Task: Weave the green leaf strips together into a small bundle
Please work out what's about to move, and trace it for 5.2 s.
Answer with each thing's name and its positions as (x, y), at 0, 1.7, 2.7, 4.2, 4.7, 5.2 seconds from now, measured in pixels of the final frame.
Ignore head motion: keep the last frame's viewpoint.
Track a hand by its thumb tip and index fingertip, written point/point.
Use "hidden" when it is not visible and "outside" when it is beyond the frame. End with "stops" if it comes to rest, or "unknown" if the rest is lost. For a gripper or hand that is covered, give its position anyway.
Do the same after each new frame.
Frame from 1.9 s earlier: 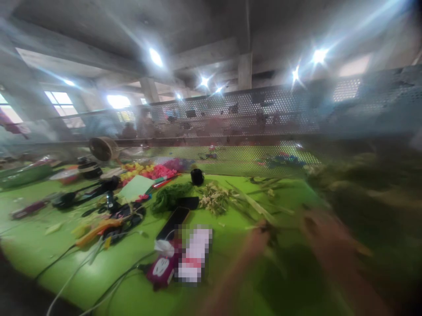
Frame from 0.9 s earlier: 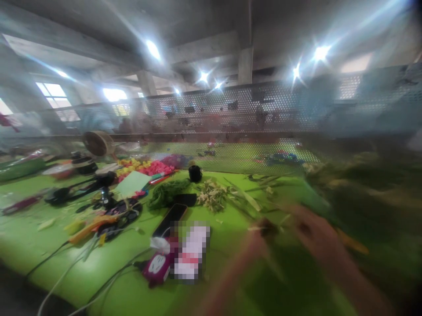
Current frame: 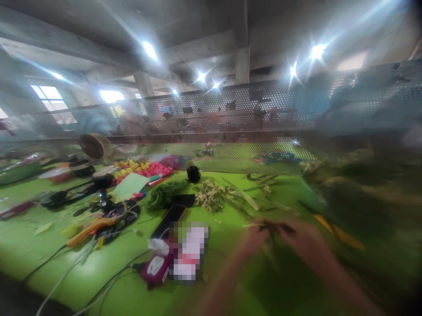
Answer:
bundle of green leaf strips: (272, 229) (268, 219) (279, 229) (264, 223) (267, 228) (263, 228)
left hand: (269, 232)/(273, 231) (268, 220)/(267, 221) unknown
right hand: (281, 228)/(276, 229) (283, 220)/(279, 216) (282, 221)/(282, 226) (276, 235)/(272, 230) (271, 246)/(264, 243) (270, 249)/(263, 246)

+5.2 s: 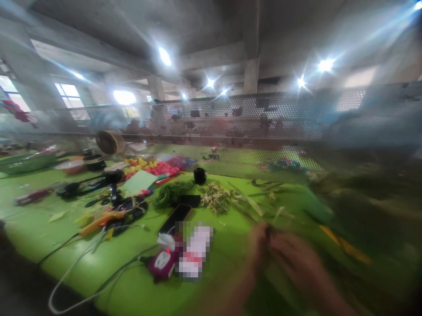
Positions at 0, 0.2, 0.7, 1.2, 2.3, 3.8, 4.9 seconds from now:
bundle of green leaf strips: (269, 233) (270, 227) (281, 231) (275, 230) (278, 229) (285, 233) (279, 239)
left hand: (274, 233)/(274, 237) (274, 226)/(272, 229) (280, 229)/(279, 231) (276, 226)/(273, 231) (276, 229)/(278, 233) (282, 238)/(286, 245) (278, 246)/(279, 250)
right hand: (275, 254)/(268, 250) (287, 238)/(284, 237) (292, 230)/(290, 232) unknown

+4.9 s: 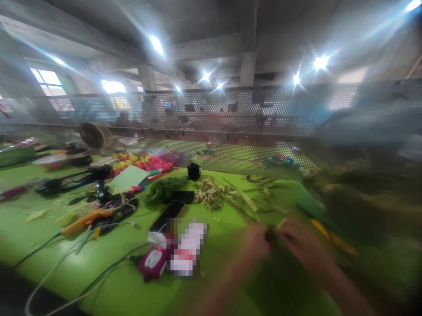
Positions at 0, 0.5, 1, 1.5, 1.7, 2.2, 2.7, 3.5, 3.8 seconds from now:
bundle of green leaf strips: (272, 234) (271, 236) (268, 235) (268, 232) (262, 225) (262, 230) (262, 228) (267, 229) (268, 226)
left hand: (271, 241)/(272, 244) (273, 246)/(274, 246) (278, 239)/(279, 240) (277, 234)/(277, 238) (265, 218)/(263, 220) (262, 218)/(261, 220) (262, 218)/(261, 220) (267, 223)/(267, 228) (266, 223)/(267, 226)
right hand: (282, 236)/(280, 241) (282, 240)/(273, 237) (281, 236)/(274, 231) (280, 234)/(275, 230) (275, 237)/(271, 233) (269, 240)/(264, 236) (273, 241)/(265, 236) (275, 230)/(272, 234) (279, 230)/(277, 234)

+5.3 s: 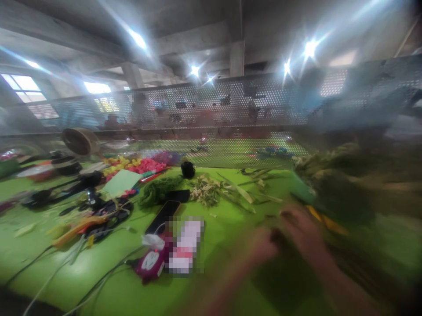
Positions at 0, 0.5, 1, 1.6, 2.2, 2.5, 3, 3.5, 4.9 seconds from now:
bundle of green leaf strips: (276, 234) (263, 220) (261, 217) (276, 221) (265, 222) (261, 226) (263, 219) (269, 217) (271, 228)
left hand: (283, 245)/(282, 248) (257, 209)/(265, 219) (258, 209)/(262, 215) (278, 225)/(281, 229) (265, 213)/(266, 214) (263, 214)/(262, 219) (261, 211)/(263, 215) (269, 220)/(273, 215) (280, 236)/(283, 235)
right hand: (282, 216)/(281, 216) (274, 219)/(274, 217) (270, 223)/(269, 226) (281, 216)/(282, 222) (267, 226)/(265, 231) (264, 233)/(259, 235) (269, 219)/(267, 217) (275, 219)/(274, 222) (275, 221)/(274, 224)

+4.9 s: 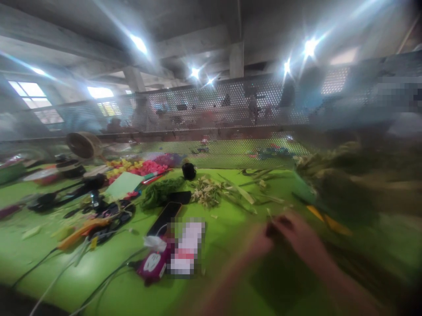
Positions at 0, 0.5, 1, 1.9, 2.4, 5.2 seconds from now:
bundle of green leaf strips: (272, 228) (269, 223) (267, 222) (271, 218) (272, 223) (245, 226)
right hand: (275, 222)/(275, 225) (301, 207)/(299, 206) (275, 222)/(273, 222) (280, 219)/(277, 219) (278, 221)/(276, 223) unknown

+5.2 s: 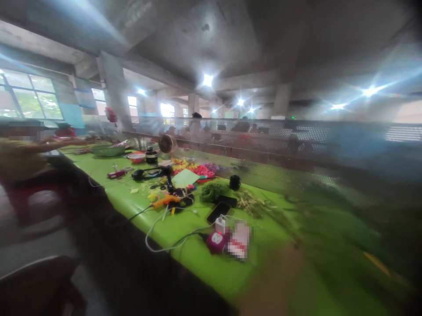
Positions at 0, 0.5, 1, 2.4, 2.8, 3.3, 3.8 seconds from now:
bundle of green leaf strips: (295, 241) (306, 251) (321, 263) (324, 287) (324, 274) (324, 280) (317, 280)

